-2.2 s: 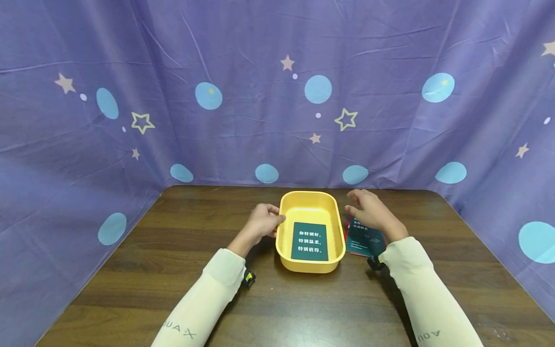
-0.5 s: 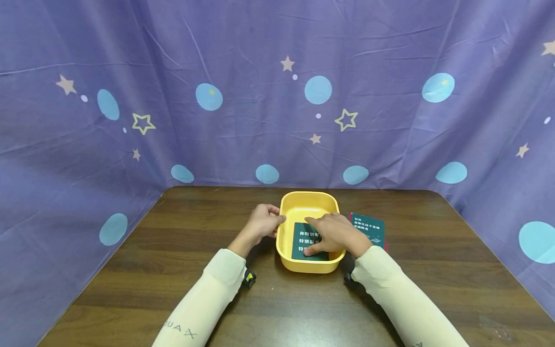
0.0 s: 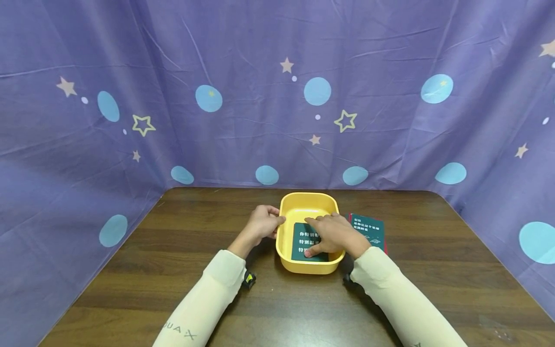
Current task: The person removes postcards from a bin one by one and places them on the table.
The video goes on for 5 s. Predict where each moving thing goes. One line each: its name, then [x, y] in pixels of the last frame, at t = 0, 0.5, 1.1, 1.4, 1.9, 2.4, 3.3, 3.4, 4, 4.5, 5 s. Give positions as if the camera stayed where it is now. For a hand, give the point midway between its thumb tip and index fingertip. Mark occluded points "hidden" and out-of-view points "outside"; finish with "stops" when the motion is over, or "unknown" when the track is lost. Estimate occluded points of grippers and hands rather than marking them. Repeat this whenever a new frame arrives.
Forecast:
green postcard with three lines of white text: [310, 243] [309, 239] [310, 236] [313, 231] [323, 210] [354, 200] [376, 214] [375, 217] [367, 227] [365, 230] [366, 234]
right hand: [299, 236] [300, 233] [300, 221] [306, 208] [325, 185] [360, 173] [380, 188] [377, 191] [362, 207] [359, 215] [357, 220]

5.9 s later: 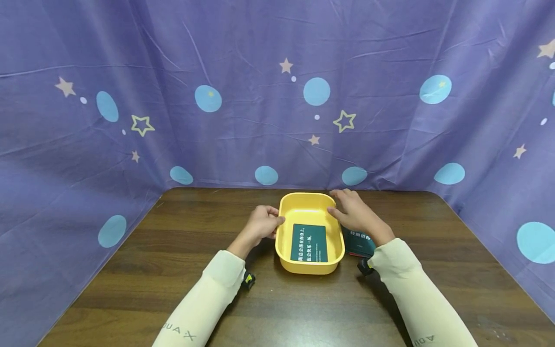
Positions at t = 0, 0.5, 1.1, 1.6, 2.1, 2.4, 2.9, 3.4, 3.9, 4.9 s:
green postcard with two long lines of white text: [310, 244] [310, 244] [309, 244] [310, 243] [309, 241] [309, 239] [307, 236] [311, 227] [326, 207] [364, 203]
right hand: [323, 201] [302, 218] [298, 238] [299, 240] [299, 237] [299, 234] [299, 220] [308, 201] [328, 184] [373, 182]

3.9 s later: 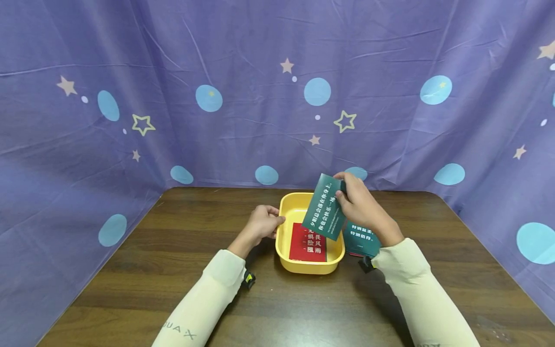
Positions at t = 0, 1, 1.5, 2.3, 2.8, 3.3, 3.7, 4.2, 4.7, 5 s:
green postcard with two long lines of white text: [326, 207] [365, 203] [365, 223] [364, 232] stops
right hand: [329, 184] [373, 182] [367, 200] [357, 215] [355, 218] [346, 204] [325, 200] [302, 217] [297, 235] [298, 238]

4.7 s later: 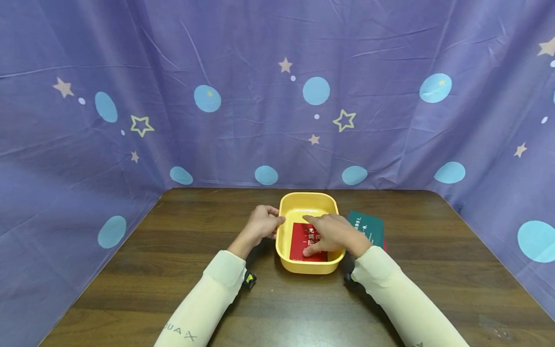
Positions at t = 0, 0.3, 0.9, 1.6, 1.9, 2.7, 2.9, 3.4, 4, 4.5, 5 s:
red postcard with white text: [309, 242] [308, 242] [309, 242] [309, 240] [308, 239] [309, 235] [309, 232] [319, 213] [345, 199] [364, 207] [367, 217]
right hand: [296, 235] [298, 238] [299, 240] [299, 236] [298, 233] [305, 214] [306, 209] [321, 191] [352, 175] [372, 184] [371, 197]

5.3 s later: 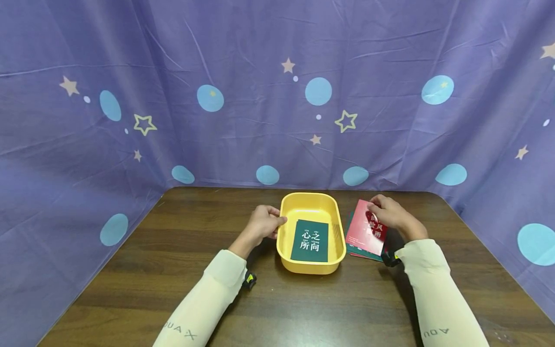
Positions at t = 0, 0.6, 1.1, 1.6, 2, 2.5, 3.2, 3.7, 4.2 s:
right hand: [363, 205] [356, 219] [355, 220] [341, 201] [321, 199] [301, 216] [300, 236] [299, 235] [299, 229]

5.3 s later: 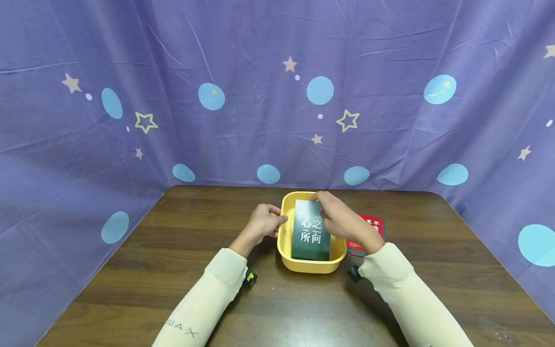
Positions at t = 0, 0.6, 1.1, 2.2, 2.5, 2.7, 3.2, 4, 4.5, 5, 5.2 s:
green postcard with four large white characters: [311, 229] [326, 208] [358, 195] [370, 219] [368, 223] [367, 225] [364, 229] stops
right hand: [309, 205] [332, 183] [368, 171] [375, 196] [370, 201] [365, 203] [361, 212] [360, 216] [350, 202] [324, 201] [314, 206]

